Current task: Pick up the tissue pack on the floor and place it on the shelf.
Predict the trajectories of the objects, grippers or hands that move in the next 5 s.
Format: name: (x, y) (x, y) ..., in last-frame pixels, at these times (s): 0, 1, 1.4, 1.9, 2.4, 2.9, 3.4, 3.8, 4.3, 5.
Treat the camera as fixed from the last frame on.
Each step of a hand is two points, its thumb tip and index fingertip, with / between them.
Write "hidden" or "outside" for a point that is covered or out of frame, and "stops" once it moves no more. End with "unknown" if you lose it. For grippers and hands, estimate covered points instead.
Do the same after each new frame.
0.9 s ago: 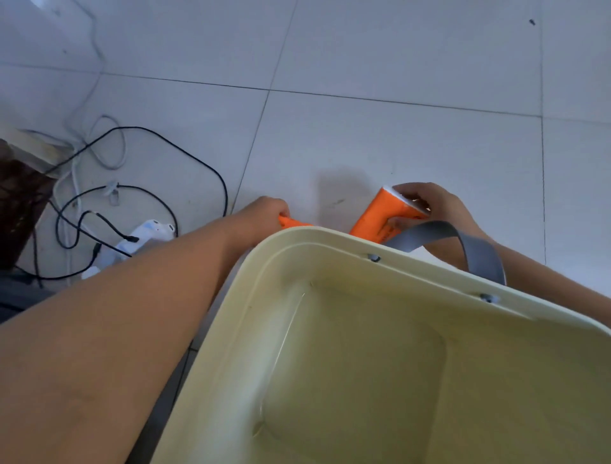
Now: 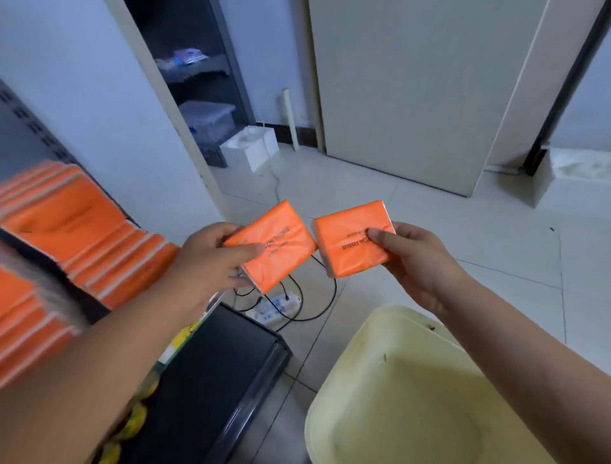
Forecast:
orange cotton tissue pack: (274, 245) outside outside outside outside outside outside outside outside outside
orange cotton tissue pack: (354, 238) outside outside outside outside outside outside outside outside outside
left hand: (260, 251)/(255, 238) outside outside outside outside outside outside outside outside outside
right hand: (372, 236)/(365, 234) outside outside outside outside outside outside outside outside outside

